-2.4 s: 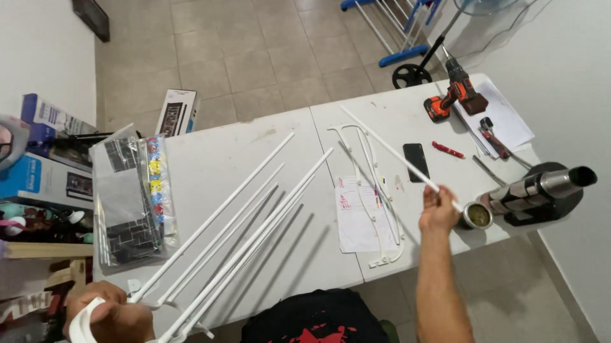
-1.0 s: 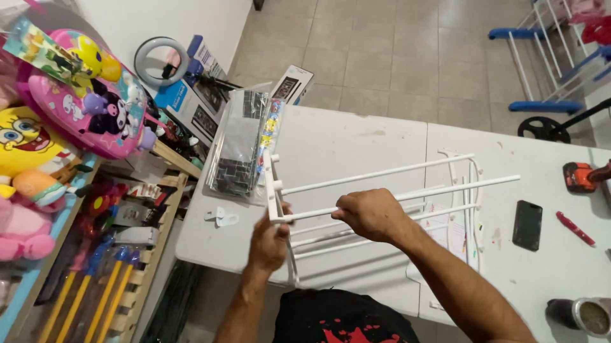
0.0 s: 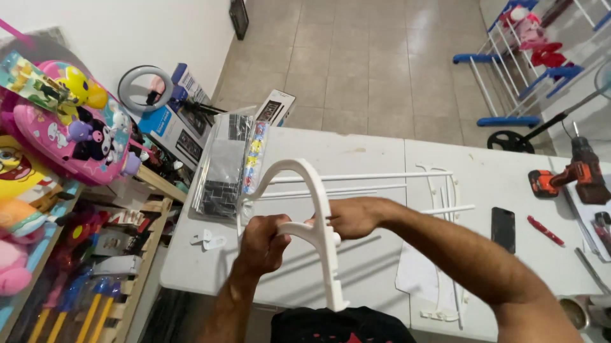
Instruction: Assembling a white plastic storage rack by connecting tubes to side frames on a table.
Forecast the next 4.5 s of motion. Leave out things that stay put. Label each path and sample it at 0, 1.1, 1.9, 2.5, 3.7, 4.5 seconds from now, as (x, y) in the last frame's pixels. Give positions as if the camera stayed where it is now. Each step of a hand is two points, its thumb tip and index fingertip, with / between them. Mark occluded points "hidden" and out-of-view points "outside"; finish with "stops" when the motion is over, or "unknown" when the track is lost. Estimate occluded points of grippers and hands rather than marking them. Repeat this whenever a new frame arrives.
white plastic side frame: (291, 214) (259, 199) (217, 201) (251, 217) (266, 261) (274, 243)
white tube: (396, 213) (421, 187) (461, 254) hidden hidden hidden
white tube: (358, 176) (367, 161) (331, 168) (361, 193) (395, 247) (415, 250)
white tube: hidden hidden (340, 221) (362, 243) hidden hidden
white tube: hidden hidden (345, 233) (357, 252) hidden hidden
white tube: hidden hidden (337, 209) (341, 238) hidden hidden
white tube: hidden (350, 194) (335, 196) (349, 216) hidden hidden
left hand: (292, 235)/(291, 238) (271, 205)/(276, 200) (235, 224)/(239, 223) (262, 241)/(267, 236) (288, 215)/(283, 213) (298, 203)/(296, 210)
right hand: (319, 232)/(323, 239) (346, 192)/(361, 191) (487, 298)/(481, 293) (477, 241)/(476, 242) (308, 228)/(332, 239) (328, 225)/(342, 232)

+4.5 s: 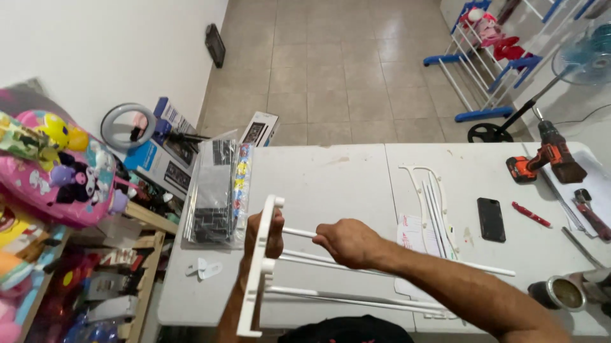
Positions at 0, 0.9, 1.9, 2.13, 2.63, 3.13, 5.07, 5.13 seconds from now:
white plastic side frame: (262, 262) (269, 232) (262, 269) (252, 239) (244, 270) (162, 273) (216, 269) (210, 269)
white tube: (399, 252) (410, 241) (382, 265) (405, 241) (379, 259) (531, 185) hidden hidden
white tube: hidden hidden hidden hidden hidden (272, 236) (330, 281) (336, 281)
white tube: hidden hidden hidden hidden hidden (257, 219) (316, 250) (322, 249)
left hand: (280, 219)/(281, 226) (290, 217)/(288, 221) (289, 234)/(280, 229) (280, 211)/(277, 220) (273, 222)/(269, 220) (135, 246)/(136, 251) (227, 244)/(223, 259) (232, 246)/(225, 254)
right hand: (313, 237)/(328, 243) (330, 229)/(340, 230) (327, 249)/(347, 267) (331, 233)/(343, 231) (324, 243)/(344, 248) (527, 178)/(528, 183) (440, 266)/(440, 263) (424, 255)/(425, 249)

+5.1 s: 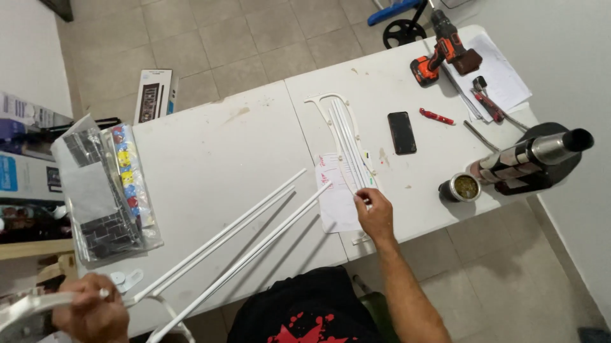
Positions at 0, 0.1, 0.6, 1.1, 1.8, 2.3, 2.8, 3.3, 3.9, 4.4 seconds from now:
white plastic side frame: (86, 314) (82, 316) (126, 232) (185, 207) (181, 210) (181, 197) (179, 197) (159, 206) (136, 243) (166, 205)
white tube: (243, 260) (252, 256) (296, 224) (279, 279) (290, 246) (290, 236) (313, 224) (366, 167) (357, 152) hidden
white tube: hidden hidden (277, 266) (269, 311) (261, 288) (290, 281) (278, 282) (278, 288) (288, 290) (309, 235)
white tube: hidden hidden (255, 247) (253, 262) (251, 279) (262, 282) (273, 284) (265, 279) (276, 280) (291, 249)
white tube: (220, 234) (227, 229) (260, 212) (264, 259) (270, 242) (274, 233) (271, 232) (261, 239) (265, 244) (280, 200)
left hand: (87, 283)/(95, 296) (101, 277)/(101, 286) (80, 230)/(116, 206) (180, 278)/(189, 283) (178, 227)/(194, 243) (178, 218)/(193, 236) (173, 216)/(183, 235) (168, 258)/(174, 282) (169, 294)/(185, 315) (171, 225)/(188, 232)
right hand: (356, 199)/(356, 195) (334, 198)/(335, 191) (231, 246)/(248, 241) (220, 275)/(231, 294) (193, 247)/(212, 243) (238, 239)/(250, 237) (327, 227)/(330, 225) (365, 176)/(369, 168) (360, 171)/(360, 163) (298, 245)/(304, 238)

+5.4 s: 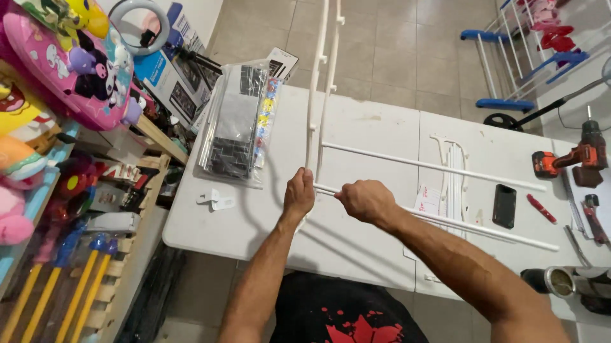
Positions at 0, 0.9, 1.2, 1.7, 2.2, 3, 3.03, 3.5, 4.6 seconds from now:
white plastic side frame: (318, 110) (267, 106) (261, 116) (266, 145) (263, 175) (348, 138) (353, 133) (345, 166) (375, 95)
white tube: (434, 218) (509, 177) (497, 256) (458, 207) (453, 204) hidden hidden hidden hidden
white tube: (420, 217) (384, 192) (371, 191) (377, 201) (367, 216) (438, 229) (437, 230) (442, 234) (482, 199)
white tube: (432, 167) (381, 136) (369, 143) (364, 151) (349, 170) (442, 172) (442, 177) (430, 206) (451, 193)
left hand: (306, 171)/(309, 183) (274, 166)/(280, 176) (272, 177)/(277, 185) (277, 200)/(282, 206) (281, 227)/(286, 234) (328, 181)/(343, 184) (331, 184)/(346, 185) (345, 212)/(343, 197) (371, 112)/(358, 131)
right hand: (339, 196)/(352, 205) (499, 194)/(509, 195) (485, 242)/(483, 253) (462, 219)/(459, 221) (448, 213)/(451, 208) (413, 225)/(425, 232) (412, 225)/(425, 233) (423, 228)/(434, 241) (444, 184)/(455, 197)

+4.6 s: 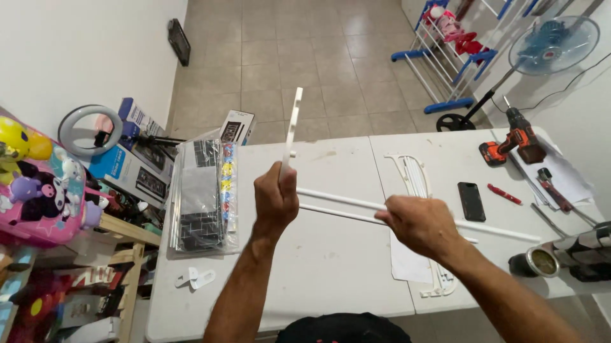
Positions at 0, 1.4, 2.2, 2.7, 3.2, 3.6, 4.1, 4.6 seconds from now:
white plastic side frame: (289, 152) (257, 152) (298, 190) (331, 189) (330, 179) (317, 172) (303, 160) (306, 151)
white tube: (418, 215) (486, 208) (428, 213) hidden hidden hidden hidden hidden
white tube: (382, 222) (353, 185) (397, 215) (409, 263) (416, 270) (395, 264) (359, 263) (361, 250)
left hand: (288, 170)/(287, 186) (233, 157)/(242, 179) (295, 213)/(286, 229) (326, 221)/(323, 222) (317, 213)/(317, 217) (302, 199)/(294, 213) (275, 195)/(275, 200) (281, 182)/(278, 192)
right hand: (380, 211)/(396, 219) (491, 230)/(487, 229) (434, 215)/(434, 210) (436, 228)/(432, 221) (393, 266)/(403, 277) (371, 251)/(392, 268) (376, 267)/(391, 289) (382, 255)/(400, 279)

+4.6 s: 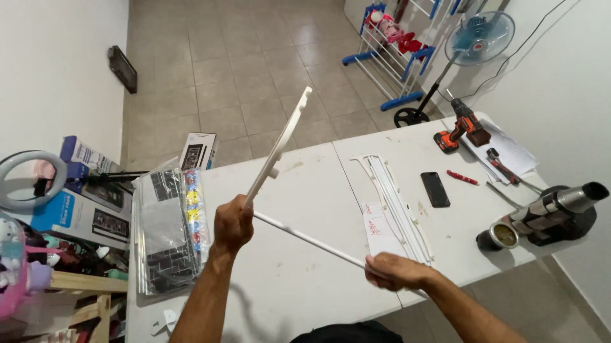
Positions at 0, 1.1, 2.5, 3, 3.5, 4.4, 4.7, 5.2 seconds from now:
white plastic side frame: (269, 167) (268, 219) hidden hidden (321, 191) (362, 157) (381, 162) (424, 161)
white plastic side frame: (395, 214) (395, 214) (406, 186) (419, 175) (429, 163) stops
white tube: (341, 255) (406, 210) hidden hidden hidden hidden hidden hidden
black smartphone: (435, 190) (435, 190) (435, 190) (440, 166) (453, 151) stops
left hand: (248, 204)/(247, 214) (264, 249)/(269, 273) unknown
right hand: (361, 257)/(382, 276) (417, 236)/(416, 232) (409, 213)/(424, 198) (422, 199)/(436, 185) (423, 179)/(433, 169) (439, 210)/(438, 200) (444, 195)/(446, 196) (455, 194)/(460, 200)

